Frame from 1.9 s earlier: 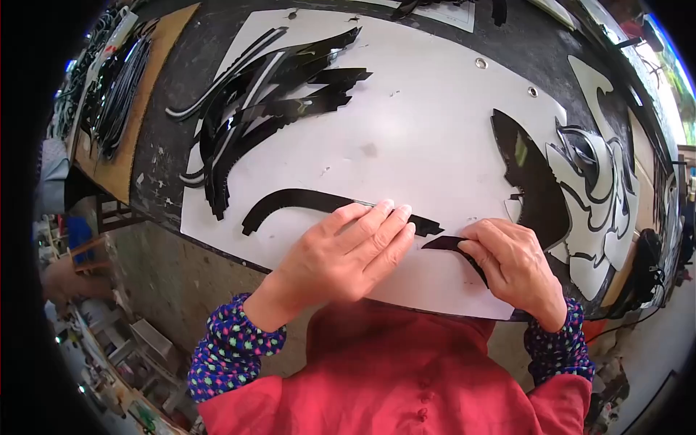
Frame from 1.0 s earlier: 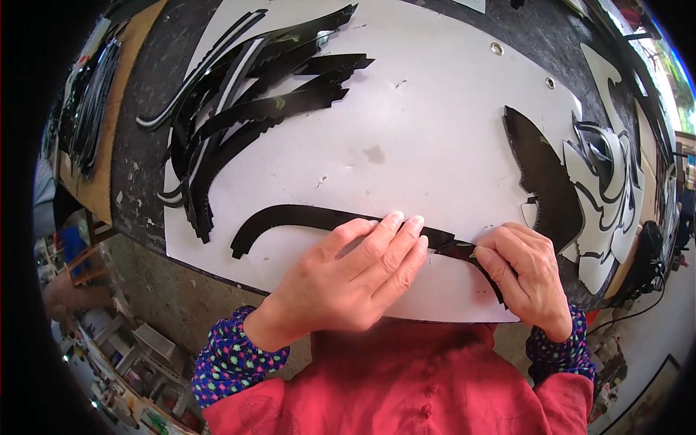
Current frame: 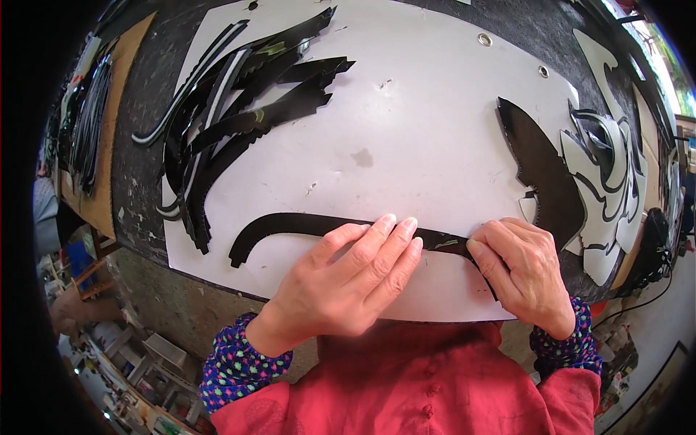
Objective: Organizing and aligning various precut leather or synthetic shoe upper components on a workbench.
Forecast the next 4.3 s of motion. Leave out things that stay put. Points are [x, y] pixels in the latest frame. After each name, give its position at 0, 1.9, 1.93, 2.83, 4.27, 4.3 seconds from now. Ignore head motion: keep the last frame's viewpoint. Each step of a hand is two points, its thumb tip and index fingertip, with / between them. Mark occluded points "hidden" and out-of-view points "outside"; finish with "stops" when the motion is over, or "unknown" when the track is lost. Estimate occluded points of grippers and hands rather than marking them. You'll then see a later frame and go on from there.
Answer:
curved black trim strip: [322, 224] [304, 214] [303, 214] [333, 235] hidden hidden
glossy black shoe upper panel with white backing: [552, 188] [567, 213] [567, 210] [552, 193] hidden hidden
left hand: [392, 263]/[408, 244] [335, 246]/[363, 225] [335, 244]/[360, 224] [399, 273]/[426, 276] [85, 125]/[82, 111] [87, 125]/[84, 111]
right hand: [474, 246]/[484, 249] [401, 162]/[380, 108] [402, 159]/[381, 109] [407, 131]/[390, 85] [624, 191]/[627, 181] [620, 190]/[626, 179]

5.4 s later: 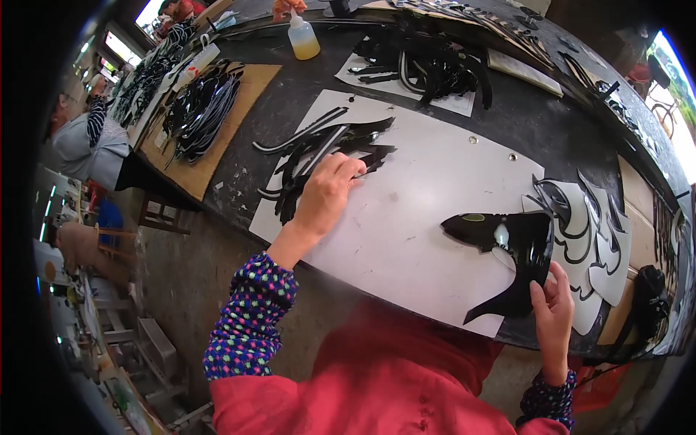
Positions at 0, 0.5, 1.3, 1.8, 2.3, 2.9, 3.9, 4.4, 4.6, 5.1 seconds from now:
curved black trim strip: [337, 163] [357, 163] [386, 259] [361, 244] [354, 251] stops
glossy black shoe upper panel with white backing: [527, 241] [518, 235] [497, 238] [522, 225] [496, 216] stops
left hand: [353, 180]/[359, 166] [345, 203]/[382, 167] [402, 267]/[419, 256] [396, 269]/[411, 260] [398, 276]/[409, 268] stops
right hand: [529, 288]/[545, 259] [497, 300]/[494, 275] [448, 173]/[455, 156] [489, 302]/[490, 285] [454, 270]/[457, 267] [453, 267]/[458, 267] stops

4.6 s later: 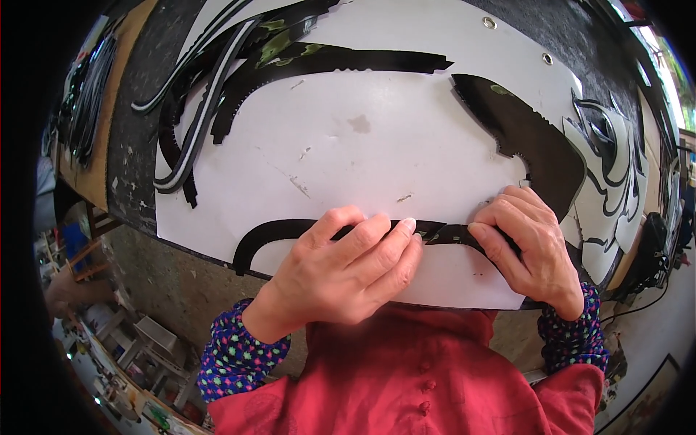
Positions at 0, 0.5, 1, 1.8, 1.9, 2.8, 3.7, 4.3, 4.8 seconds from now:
curved black trim strip: [315, 228] [315, 228] [314, 229] [316, 223] [314, 221] [335, 220] hidden [89, 62] hidden
glossy black shoe upper panel with white backing: [548, 156] [548, 157] [549, 160] [568, 166] [569, 167] [542, 136] hidden [97, 62] hidden
curved black strip with white stripe: [185, 61] [185, 61] [185, 61] [185, 61] [185, 61] [185, 61] [185, 61] [185, 61] outside
glossy black shoe upper panel with white backing: hidden hidden hidden hidden hidden hidden hidden [654, 212] [634, 210]
left hand: [390, 253]/[404, 242] [389, 256]/[403, 242] [391, 256]/[418, 244] [384, 253]/[416, 227] [369, 257]/[400, 229] [360, 255]/[372, 236] unknown
right hand: [476, 231]/[483, 229] [473, 229]/[483, 229] [473, 232]/[483, 228] [492, 207]/[490, 178] [492, 205]/[489, 176] [526, 122]/[556, 84] [554, 189]/[547, 169] [583, 225]/[578, 217] [603, 219]/[618, 199]

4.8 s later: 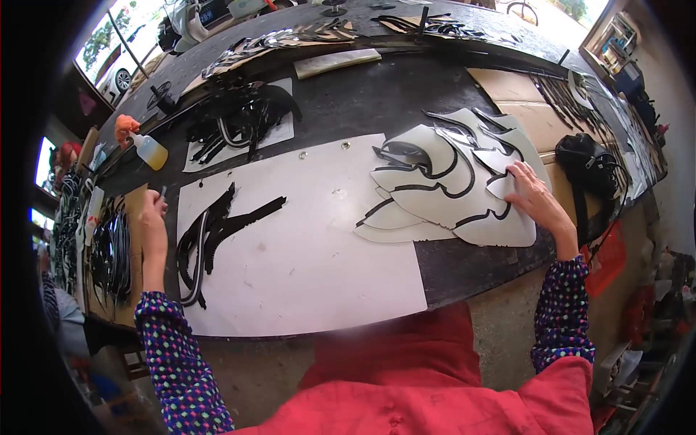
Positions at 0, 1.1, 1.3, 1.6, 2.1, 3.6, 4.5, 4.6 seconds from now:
curved black strip with white stripe: [163, 196] [261, 295] [262, 299] [258, 301] [269, 304] stops
glossy black shoe upper panel with white backing: [517, 163] [372, 222] [370, 223] [320, 212] [305, 212] stops
left hand: [161, 202]/[159, 198] [303, 285]/[302, 274] [301, 279]/[301, 268] [292, 283]/[298, 271] [300, 298]/[307, 283] [299, 301]/[306, 285] [303, 302]/[312, 286] [303, 300]/[316, 284]
right hand: [509, 195]/[511, 168] [389, 289]/[379, 259] [390, 291]/[381, 268] [359, 260]/[354, 252] [339, 269]/[343, 267] [334, 262]/[341, 261] stops

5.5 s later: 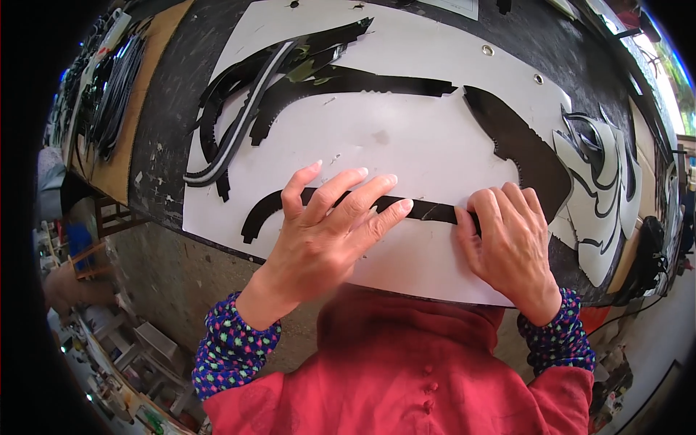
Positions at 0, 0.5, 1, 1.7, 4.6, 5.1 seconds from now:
curved black strip with white stripe: [337, 198] [329, 196] [325, 193] [312, 196] hidden hidden
curved black trim strip: [339, 84] [339, 84] [339, 84] [339, 84] [355, 176] [323, 202]
glossy black shoe upper panel with white backing: hidden hidden hidden hidden [567, 214] [554, 171]
left hand: [362, 219]/[401, 204] [372, 230]/[408, 207] [367, 220]/[403, 201] [352, 216]/[370, 200] [388, 168]/[398, 161] [388, 219]/[413, 203]
right hand: [464, 212]/[478, 213] [433, 216]/[458, 193] [461, 195]/[466, 184] [406, 139]/[395, 75] [496, 264]/[515, 230] [491, 216]/[496, 202]

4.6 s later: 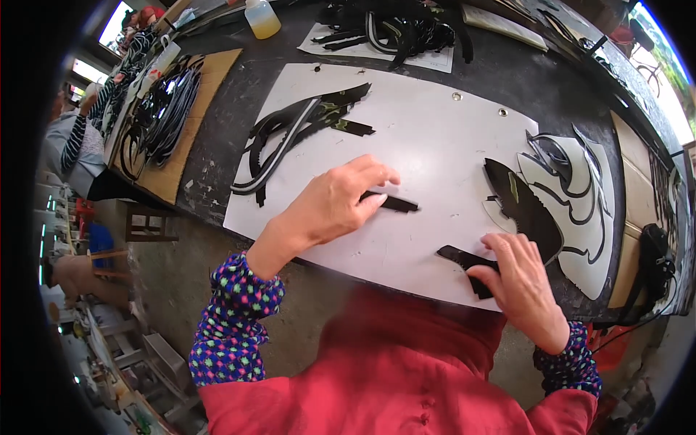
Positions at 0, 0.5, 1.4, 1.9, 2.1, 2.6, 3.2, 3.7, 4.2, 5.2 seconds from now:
curved black trim strip: [353, 196] [329, 213] [332, 216] stops
glossy black shoe upper panel with white backing: [535, 221] [505, 179] [495, 174] stops
left hand: [378, 192]/[386, 187] [379, 232]/[397, 218] [381, 239]/[398, 223] stops
right hand: [474, 273]/[487, 239] [460, 225]/[458, 210] [437, 226]/[444, 226] [440, 228]/[446, 228] [439, 225]/[445, 225] [437, 225]/[445, 226] [446, 232]/[452, 230] [440, 228]/[446, 227] stops

